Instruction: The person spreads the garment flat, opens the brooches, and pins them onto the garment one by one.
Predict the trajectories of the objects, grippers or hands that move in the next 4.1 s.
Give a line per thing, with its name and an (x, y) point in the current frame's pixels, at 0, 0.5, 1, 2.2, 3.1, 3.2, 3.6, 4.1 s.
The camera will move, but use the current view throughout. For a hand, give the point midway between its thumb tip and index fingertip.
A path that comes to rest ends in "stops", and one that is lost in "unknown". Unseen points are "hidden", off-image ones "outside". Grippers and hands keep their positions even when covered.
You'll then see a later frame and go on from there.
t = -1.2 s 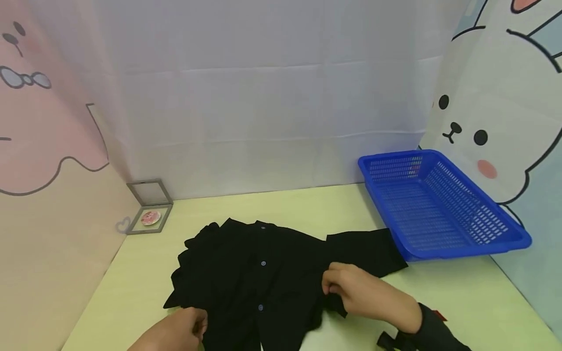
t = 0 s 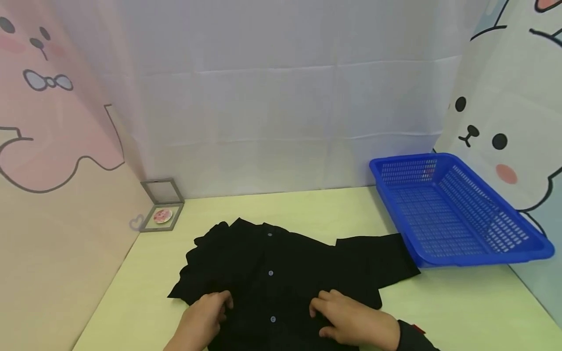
black button-up shirt: (277, 287) (278, 284) (276, 286) (276, 286) (279, 282) (280, 279) (281, 271) (282, 269)
left hand: (224, 314) (229, 300) (229, 346) (248, 332) (259, 300) (260, 295) (265, 282) (266, 282)
right hand: (314, 329) (314, 328) (314, 327) (314, 327) (306, 230) (308, 229) (296, 226) (298, 218)

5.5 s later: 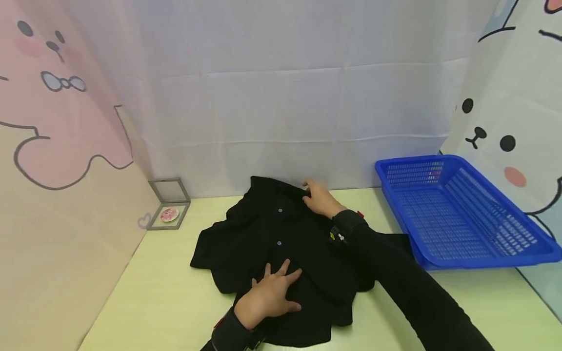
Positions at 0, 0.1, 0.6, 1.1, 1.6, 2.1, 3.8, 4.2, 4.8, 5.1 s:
left hand: (302, 289) (299, 286) (289, 304) (307, 325) (314, 307) (280, 295) (207, 283) (189, 288) (238, 275) (217, 277)
right hand: (301, 191) (303, 197) (316, 224) (315, 215) (306, 228) (308, 282) (293, 314) stops

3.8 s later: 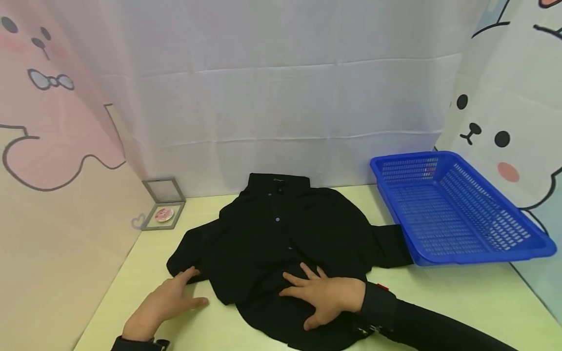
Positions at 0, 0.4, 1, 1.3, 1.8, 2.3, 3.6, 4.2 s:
left hand: (203, 284) (185, 289) (234, 275) (213, 277) (232, 269) (227, 274) (221, 291) (216, 283)
right hand: (289, 313) (288, 313) (288, 313) (288, 313) (276, 312) unknown

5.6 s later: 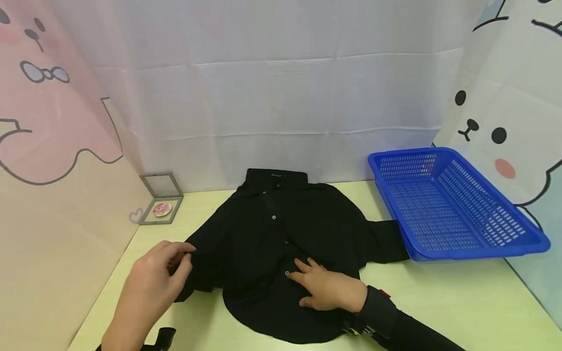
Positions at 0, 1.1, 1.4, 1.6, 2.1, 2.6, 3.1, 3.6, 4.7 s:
left hand: (191, 257) (258, 309) (255, 307) (266, 313) (272, 315) (259, 273) (256, 267) (264, 278) (290, 289)

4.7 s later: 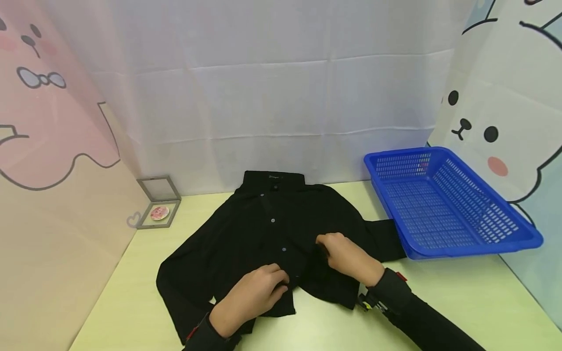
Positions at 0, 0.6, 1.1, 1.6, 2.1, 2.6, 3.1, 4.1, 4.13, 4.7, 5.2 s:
left hand: (288, 289) (299, 290) (291, 297) (265, 313) (249, 270) (239, 256) (254, 256) (247, 257) (247, 258) (241, 287) (263, 299)
right hand: (322, 251) (315, 266) (316, 299) (320, 302) (332, 310) (349, 298) (301, 314) outside outside (318, 298) (297, 337)

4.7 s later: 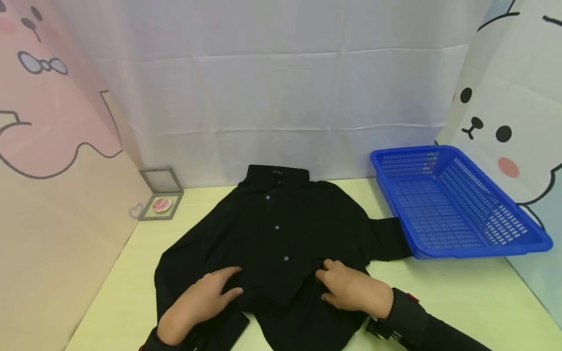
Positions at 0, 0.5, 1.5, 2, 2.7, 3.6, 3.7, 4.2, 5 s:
left hand: (243, 283) (265, 295) (263, 282) (251, 269) (258, 306) (251, 296) (249, 296) (238, 298) (208, 310)
right hand: (320, 295) (298, 334) (276, 348) outside (311, 305) (322, 280) (321, 281) (313, 317) (317, 325)

